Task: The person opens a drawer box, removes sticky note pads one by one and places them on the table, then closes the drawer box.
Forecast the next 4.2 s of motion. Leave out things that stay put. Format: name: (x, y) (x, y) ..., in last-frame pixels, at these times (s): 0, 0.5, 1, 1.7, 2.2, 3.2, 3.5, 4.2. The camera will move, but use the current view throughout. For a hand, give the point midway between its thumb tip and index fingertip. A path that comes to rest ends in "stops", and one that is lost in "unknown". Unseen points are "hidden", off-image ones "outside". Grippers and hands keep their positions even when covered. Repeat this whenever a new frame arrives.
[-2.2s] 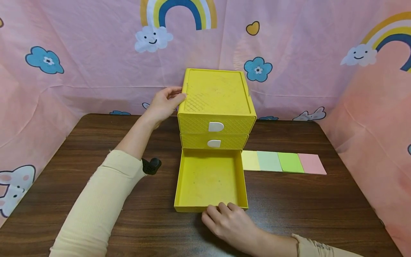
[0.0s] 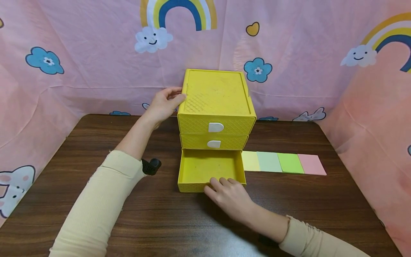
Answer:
yellow plastic drawer: (211, 170) (211, 167) (210, 163) (209, 160) (208, 157) stops
right hand: (209, 187) (208, 181) (206, 174) (207, 164) (204, 160) (205, 155) stops

